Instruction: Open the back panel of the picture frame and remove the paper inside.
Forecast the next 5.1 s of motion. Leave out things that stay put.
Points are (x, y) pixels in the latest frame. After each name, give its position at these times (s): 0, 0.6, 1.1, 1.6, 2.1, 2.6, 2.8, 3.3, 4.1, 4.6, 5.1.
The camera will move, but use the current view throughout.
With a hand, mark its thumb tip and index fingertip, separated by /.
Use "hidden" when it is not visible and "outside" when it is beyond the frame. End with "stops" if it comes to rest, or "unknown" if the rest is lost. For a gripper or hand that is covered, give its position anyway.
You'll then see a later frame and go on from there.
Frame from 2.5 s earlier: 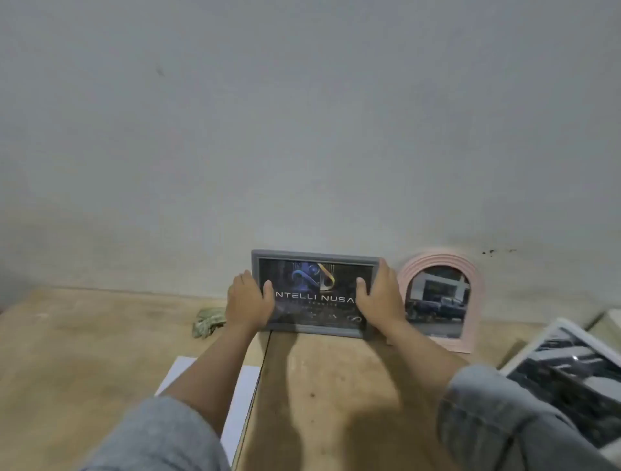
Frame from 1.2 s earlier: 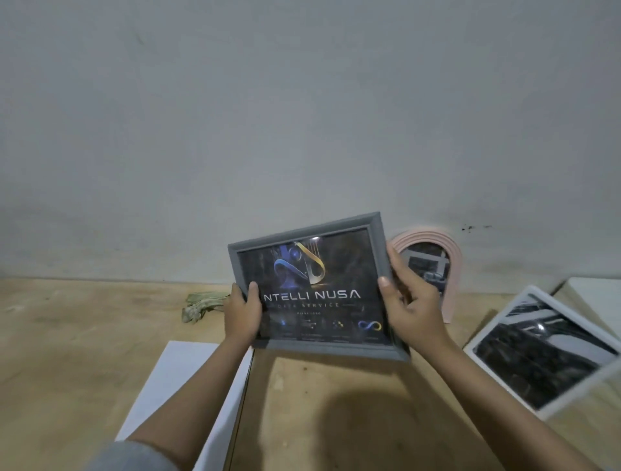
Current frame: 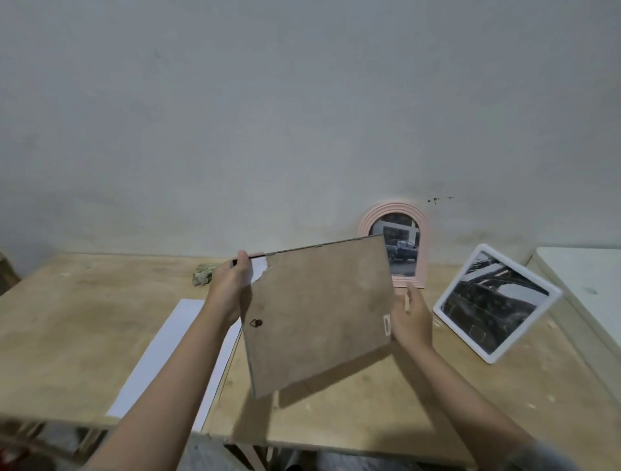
gray rectangular picture frame: (316, 311) (328, 342) (323, 360) (316, 360) (320, 358) (320, 358) (320, 358) (320, 358) (320, 358) (314, 362) (308, 359)
brown back panel: (317, 311) (327, 341) (322, 359) (315, 360) (318, 357) (318, 357) (318, 356) (319, 356) (320, 355) (313, 355) (305, 349)
left hand: (244, 250)/(244, 273) (272, 322)/(270, 331) (285, 347)/(270, 339) (288, 373)/(259, 340) (272, 401)/(248, 357) (271, 403)/(248, 358) (271, 403)/(247, 358) (271, 404)/(245, 358) (276, 403)/(248, 360) (268, 407)/(243, 363) (251, 394)/(236, 368)
right hand: (399, 293)/(404, 283) (410, 329)/(401, 341) (350, 371)/(390, 360) (340, 379)/(371, 337) (271, 347)/(272, 314) (264, 354)/(272, 318) (264, 353)/(271, 323) (264, 349)/(270, 322) (261, 347)/(268, 322) (347, 348)/(379, 341) (350, 345)/(373, 345)

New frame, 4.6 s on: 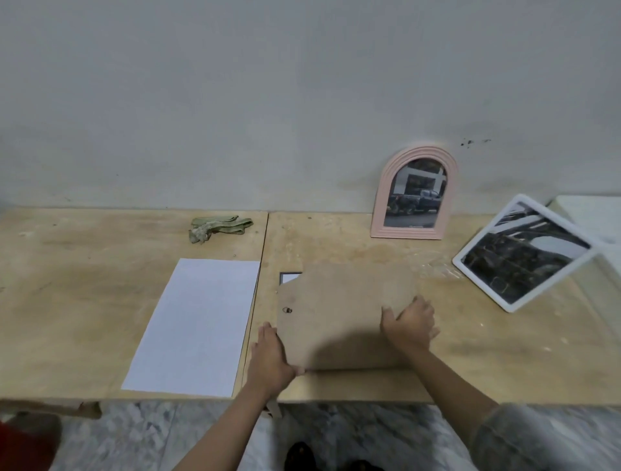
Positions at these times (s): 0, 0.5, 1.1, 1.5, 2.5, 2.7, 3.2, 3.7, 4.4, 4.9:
gray rectangular picture frame: (347, 322) (340, 319) (318, 315) stops
brown back panel: (347, 317) (339, 311) (359, 297) (467, 354) (494, 366) (494, 366) (494, 366) (494, 366) (494, 366) hidden
paper with dark logo print and white back: hidden hidden (321, 314) (321, 314) (321, 314) (321, 314) (323, 311) (322, 312) (320, 302) (229, 295)
left hand: (307, 370)/(273, 326) (289, 359)/(268, 332) (312, 309)/(293, 292) (428, 356)/(399, 346) (434, 364)/(423, 361) (383, 338)/(377, 332) (293, 309)/(269, 287) (289, 313)/(271, 279) (257, 293)/(251, 302) (158, 316)/(160, 326)
right hand: (385, 309)/(416, 301) (389, 307)/(412, 306) (416, 303)/(441, 296) (533, 367)/(559, 366) (495, 371)/(494, 353) (434, 341)/(435, 318) (355, 298)/(372, 275) (355, 306)/(368, 277) (367, 292)/(379, 288) (287, 266)/(284, 255)

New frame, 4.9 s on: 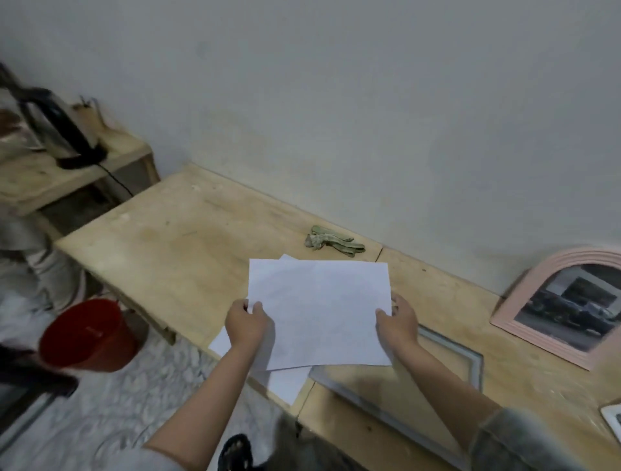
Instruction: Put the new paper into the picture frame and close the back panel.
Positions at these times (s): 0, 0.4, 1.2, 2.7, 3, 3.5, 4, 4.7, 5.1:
paper with dark logo print and white back: (319, 313) (206, 272) (184, 262) (195, 256) stops
white paper with blue logo: (281, 335) (281, 335) (281, 335) (288, 326) (285, 322) (260, 283) (353, 320) (395, 375) (395, 372)
left hand: (256, 303)/(253, 311) (156, 282)/(155, 288) (175, 290)/(136, 277) (246, 343)/(223, 334) (232, 343)/(225, 336) (199, 287)/(174, 287) (302, 280)/(297, 268) (358, 349)/(353, 308) (337, 373)/(362, 309)
right hand: (382, 310)/(382, 296) (256, 247)/(254, 235) (201, 247)/(223, 223) (306, 299)/(320, 272) (304, 297)/(318, 262) (306, 244)/(308, 246) (418, 318)/(419, 316) (436, 393)/(472, 365) (426, 421)/(449, 363)

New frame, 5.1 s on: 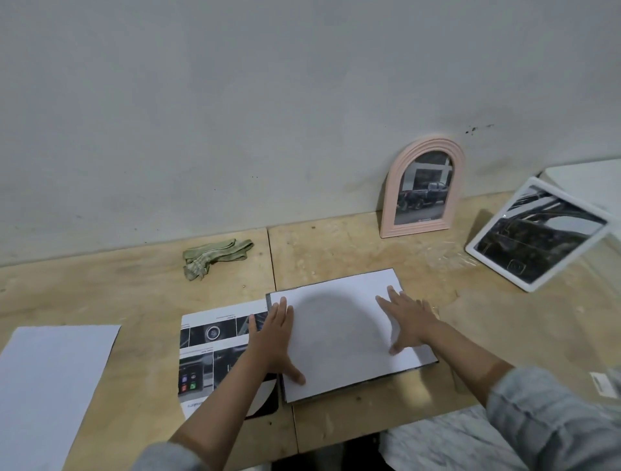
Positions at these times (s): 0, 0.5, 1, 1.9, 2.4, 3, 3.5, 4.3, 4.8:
brown back panel: (522, 348) (522, 348) (522, 348) (518, 352) (476, 338) (352, 330) stops
left hand: (306, 380)/(289, 303) (294, 389)/(283, 310) (430, 347)/(400, 324) (492, 351)/(471, 357) (445, 348)/(417, 349) (323, 357)/(299, 363) (319, 361)/(279, 346) (320, 362)/(278, 342) (337, 350)/(295, 313)
right hand: (390, 352)/(377, 293) (404, 358)/(380, 293) (471, 347)/(471, 312) (572, 348)/(594, 351) (529, 329)/(547, 319) (398, 320)/(412, 299) (387, 326)/(403, 300) (381, 338)/(392, 303) (387, 341)/(381, 279)

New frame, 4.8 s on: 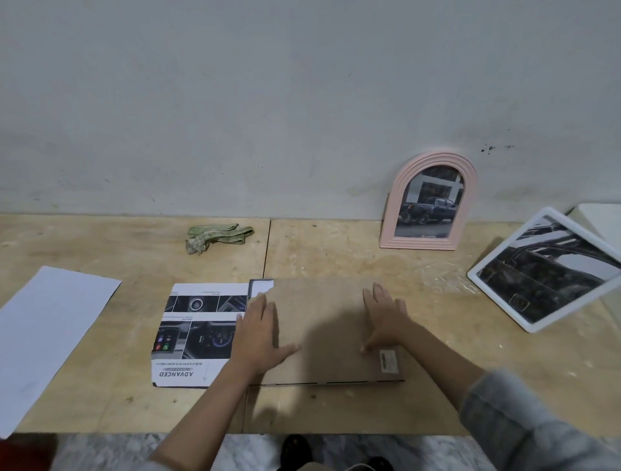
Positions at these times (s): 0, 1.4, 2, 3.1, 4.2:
left hand: (301, 344)/(271, 300) (290, 352)/(302, 278) (289, 355)/(290, 277) (291, 380)/(289, 295) (275, 383)/(290, 300)
right hand: (357, 348)/(365, 286) (361, 348)/(338, 280) (357, 350)/(352, 281) (386, 353)/(365, 291) (360, 374)/(358, 297)

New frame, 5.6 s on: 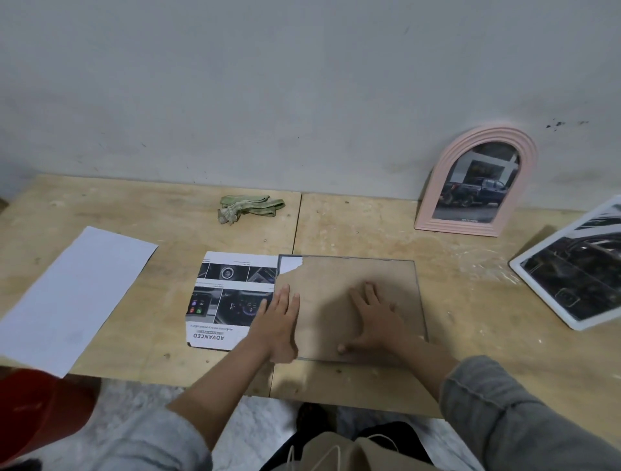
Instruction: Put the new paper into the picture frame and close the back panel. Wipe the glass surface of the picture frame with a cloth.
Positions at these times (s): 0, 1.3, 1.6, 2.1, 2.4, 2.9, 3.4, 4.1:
gray rectangular picture frame: (349, 309) (352, 297) (353, 251) (362, 148) (372, 188) (362, 269) (277, 293) (142, 281)
brown back panel: (349, 309) (351, 297) (353, 251) hidden hidden hidden hidden hidden
white paper with blue logo: hidden hidden hidden (359, 144) (369, 185) (361, 269) (277, 293) (142, 281)
left hand: (290, 345)/(295, 289) (280, 291)/(280, 290) (280, 240)/(277, 234) (376, 194)/(371, 176) (435, 244)/(416, 209) (248, 246)/(272, 265) (171, 287)/(202, 297) (33, 278)/(59, 294)
right hand: (338, 348)/(353, 285) (405, 304)/(433, 292) (403, 264)/(416, 260) (379, 114)/(371, 153) (437, 169)/(430, 169) (449, 217)/(439, 224) (349, 227)/(341, 235) (251, 213)/(245, 204)

